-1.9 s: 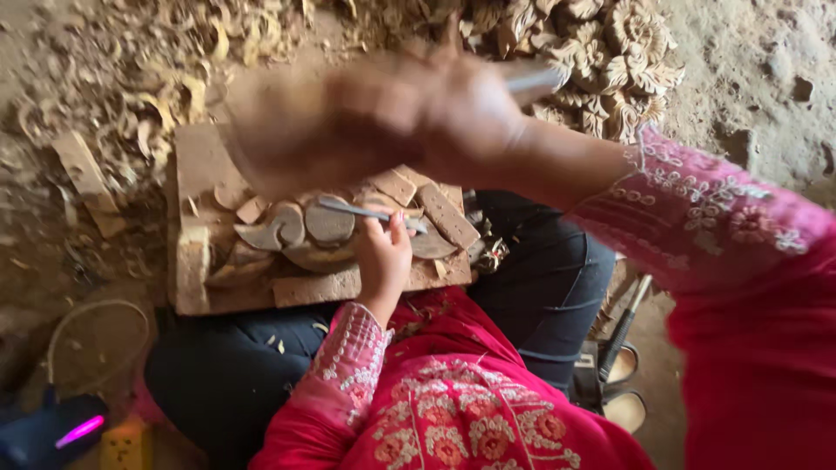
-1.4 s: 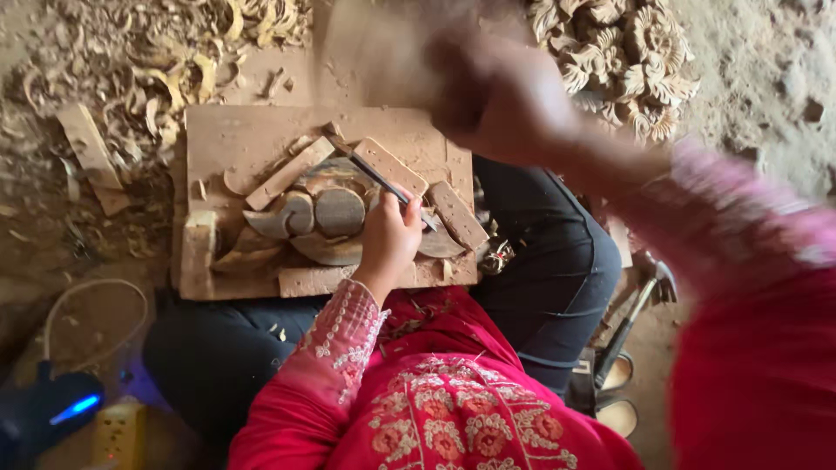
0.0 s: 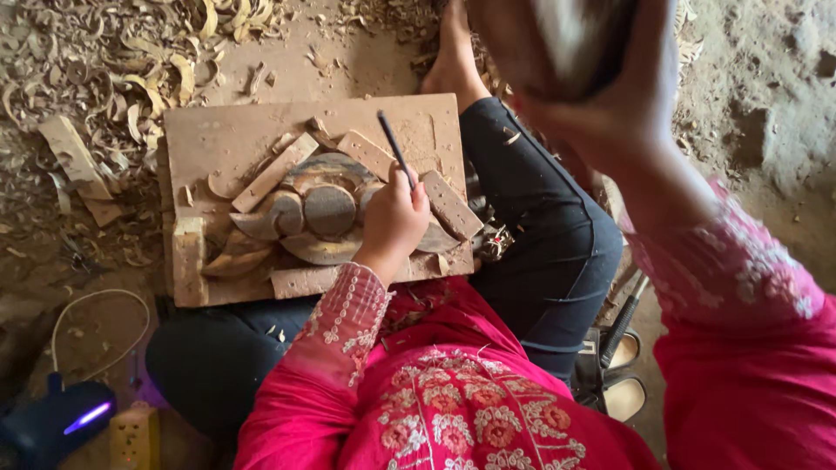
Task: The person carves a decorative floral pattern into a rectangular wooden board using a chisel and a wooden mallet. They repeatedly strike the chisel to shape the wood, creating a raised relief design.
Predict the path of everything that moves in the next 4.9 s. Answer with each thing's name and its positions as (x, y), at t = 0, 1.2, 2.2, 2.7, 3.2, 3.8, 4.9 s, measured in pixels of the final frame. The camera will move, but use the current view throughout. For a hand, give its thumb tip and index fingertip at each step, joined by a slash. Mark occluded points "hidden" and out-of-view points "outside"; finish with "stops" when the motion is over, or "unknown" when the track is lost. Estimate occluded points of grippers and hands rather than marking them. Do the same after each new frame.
wooden mallet: (564, 52) (454, 83) (439, 94) (485, 31) (399, 80) (361, 131) (495, 189)
metal chisel: (402, 163) (427, 165) (422, 179) (413, 178) (405, 189) (401, 206) (416, 172)
left hand: (419, 186)/(409, 181) (434, 191)/(421, 182) (436, 198)/(424, 193) (433, 203)/(418, 202) (429, 202)/(416, 203) (426, 210)/(416, 212) (428, 191)/(421, 184)
right hand: (523, 107)/outside (488, 116)/(481, 34) (490, 122)/(461, 39) (448, 70)/outside (456, 113)/(415, 39) (430, 138)/(354, 80) (508, 248)/(531, 174)

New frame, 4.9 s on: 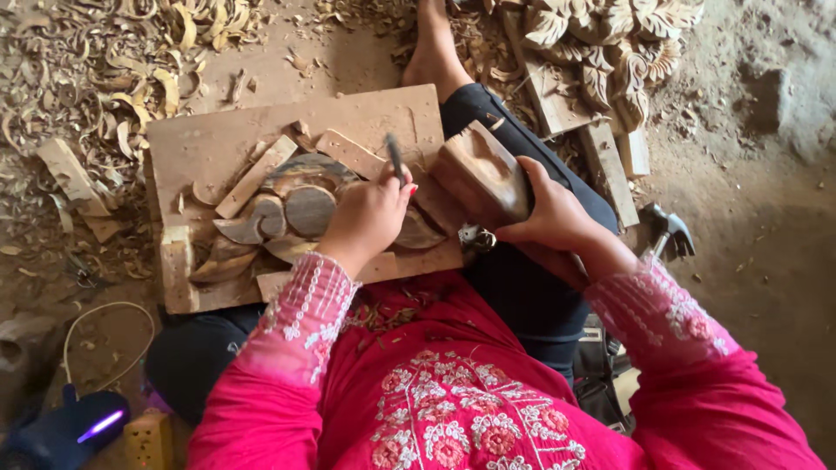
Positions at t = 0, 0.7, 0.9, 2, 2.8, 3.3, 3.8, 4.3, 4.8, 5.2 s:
wooden mallet: (483, 176) (625, 160) (673, 118) (591, 152) (556, 120) (438, 155) (435, 148) (482, 139) (479, 139) (467, 44)
metal chisel: (397, 167) (441, 152) (454, 151) (404, 236) (373, 210) (361, 201) (349, 192) (337, 182) (390, 141) (414, 136)
left hand: (411, 186)/(404, 179) (434, 172)/(425, 158) (437, 171)/(436, 158) (429, 232)/(430, 228) (399, 203)/(392, 199) (409, 208)/(403, 197) (401, 205)/(398, 188) (369, 185)/(363, 182) (411, 166)/(395, 166) (419, 163)/(408, 159)
right hand: (501, 237)/(521, 158) (598, 239)/(684, 140) (597, 175)/(723, 89) (571, 213)/(644, 136) (536, 216)/(637, 100) (504, 186)/(500, 123) (492, 182)/(486, 121) (497, 205)/(516, 111) (499, 203)/(521, 115) (501, 93)/(513, 5)

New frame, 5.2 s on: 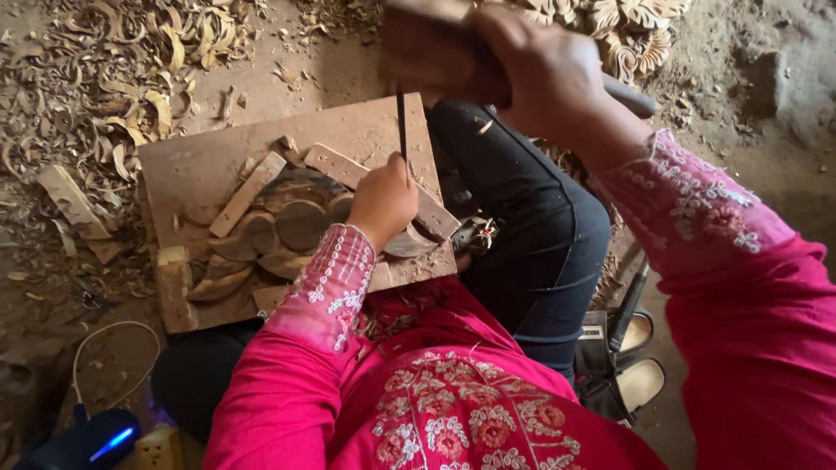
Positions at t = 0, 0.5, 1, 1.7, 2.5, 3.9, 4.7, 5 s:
wooden mallet: (447, 55) (423, 69) (437, 18) (394, 32) (344, 44) (597, 230) (603, 234) (630, 223)
metal chisel: (404, 146) (404, 158) (404, 156) (378, 163) (386, 169) (397, 245) (477, 275) (505, 286)
wooden board with floral carving: (298, 214) (298, 214) (298, 214) (298, 214) (298, 214) (298, 214) (308, 170) (302, 166)
left hand: (411, 172)/(399, 169) (412, 179)/(401, 175) (414, 184)/(404, 179) (397, 178)/(386, 180) (409, 189)/(398, 190) (384, 247)/(385, 229) (469, 188)/(472, 172) (508, 284)/(511, 281)
right hand: (484, 100)/(489, 14) (459, 99)/(457, 17) (444, 91)/outside (423, 98)/outside (400, 91)/outside (575, 272)/(648, 225) (571, 272)/(651, 235) (588, 258)/(679, 224)

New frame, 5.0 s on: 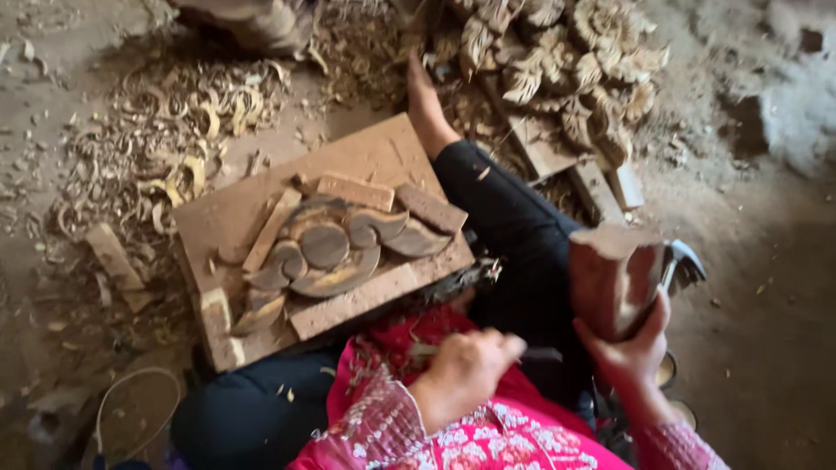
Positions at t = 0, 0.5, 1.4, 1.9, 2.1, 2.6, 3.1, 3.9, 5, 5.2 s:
wooden mallet: (614, 285) (613, 286) (715, 276) (581, 280) (719, 281) (712, 296) (564, 284) (578, 289) (529, 302) (661, 389)
metal chisel: (503, 352) (500, 266) (492, 255) (481, 261) (486, 258) (484, 264) (477, 263) (476, 273) (450, 282) (456, 286)
left hand: (505, 350)/(508, 346) (555, 277)/(538, 271) (532, 259)/(518, 258) (525, 265)/(513, 265) (520, 264)/(507, 265) (516, 268)/(501, 269) (511, 271)/(495, 268) (500, 277)/(489, 278) (474, 289)/(465, 280) (468, 292)/(461, 286)
right hand: (579, 320)/(659, 285) (580, 325)/(654, 285) (660, 319)/(682, 265) (566, 341)/(627, 276) (646, 332)/(651, 280) (628, 341)/(642, 290) (590, 344)/(629, 276) (553, 348)/(616, 275) (527, 363)/(585, 306) (516, 371)/(574, 322)

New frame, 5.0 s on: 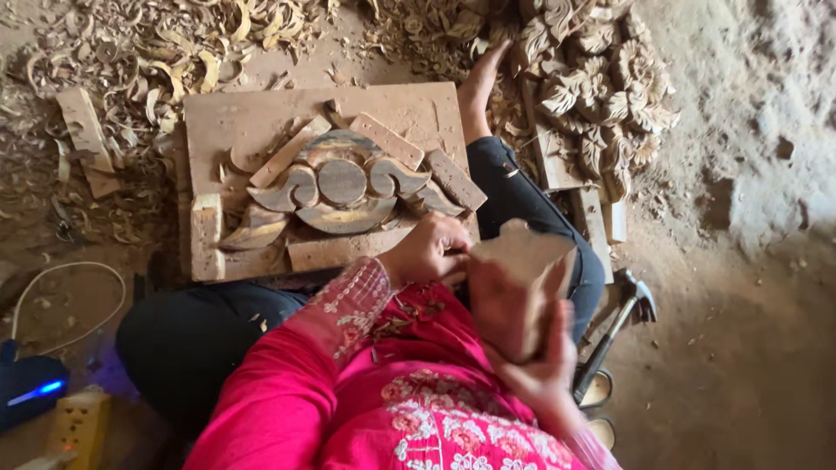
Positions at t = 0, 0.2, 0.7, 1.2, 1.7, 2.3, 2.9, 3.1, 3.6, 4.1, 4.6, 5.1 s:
wooden mallet: (519, 294) (621, 398) (472, 305) (500, 243) (480, 242) (479, 243) (406, 164) (364, 161) (571, 235) (605, 285) (693, 323) (540, 264)
metal chisel: (455, 252) (457, 259) (431, 225) (402, 189) (372, 150) (378, 171) (409, 239) (418, 261) (441, 313) (494, 253) (494, 243) (471, 236)
left hand: (477, 265)/(469, 255) (467, 267)/(462, 260) (441, 248)/(444, 242) (417, 167)/(409, 179) (399, 157)/(402, 155) (391, 179)/(385, 177) (414, 197)/(408, 172) (407, 207)/(403, 170) (454, 319)/(441, 309) (518, 269)/(515, 258) (515, 249)/(499, 247) (502, 249)/(483, 243)
right hand: (498, 350)/(571, 310) (488, 353)/(559, 320) (468, 354)/(498, 316) (489, 293)/(532, 229) (474, 295)/(507, 228) (476, 296)/(508, 230) (449, 249)/(457, 125) (426, 269)/(387, 130) (563, 302)/(616, 221) (570, 320)/(642, 283) (539, 324)/(628, 280) (523, 324)/(592, 268)

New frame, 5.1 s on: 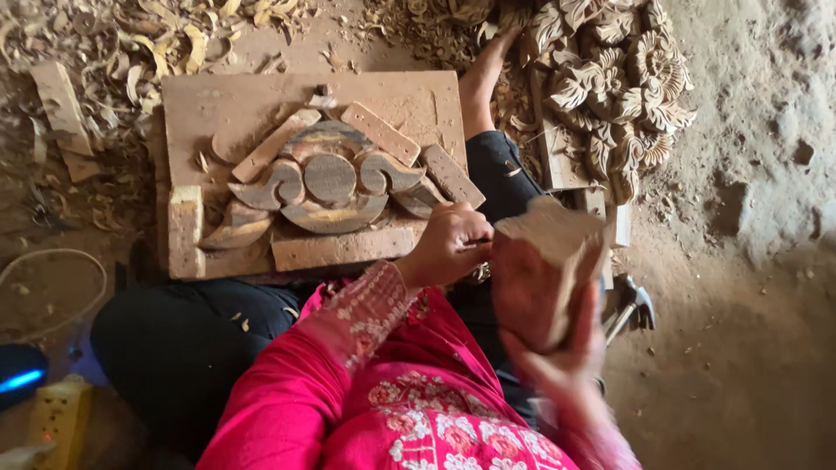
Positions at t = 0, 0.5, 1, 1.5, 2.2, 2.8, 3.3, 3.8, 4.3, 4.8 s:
wooden mallet: (546, 277) (643, 319) (685, 323) (592, 284) (587, 270) (554, 279) (646, 319) (534, 281) (555, 283) (582, 346)
metal chisel: (473, 240) (471, 219) (497, 249) (496, 226) (484, 239) (474, 250) (485, 248) (461, 241) (457, 250) (452, 259)
left hand: (506, 256)/(485, 248) (482, 223)/(475, 226) (520, 260)/(501, 253) (520, 232)/(506, 231) (517, 286)/(501, 266) (506, 268)/(487, 256) (503, 264)/(486, 253) (487, 259)/(473, 246) (482, 297)/(468, 275) (472, 278)/(454, 262)
right hand: (524, 339)/(601, 283) (546, 340)/(637, 294) (595, 362)/(719, 336) (528, 324)/(623, 263) (552, 322)/(631, 265) (529, 343)/(616, 281) (518, 343)/(590, 280) (494, 346)/(567, 288) (521, 346)/(601, 288) (533, 386)/(610, 331)

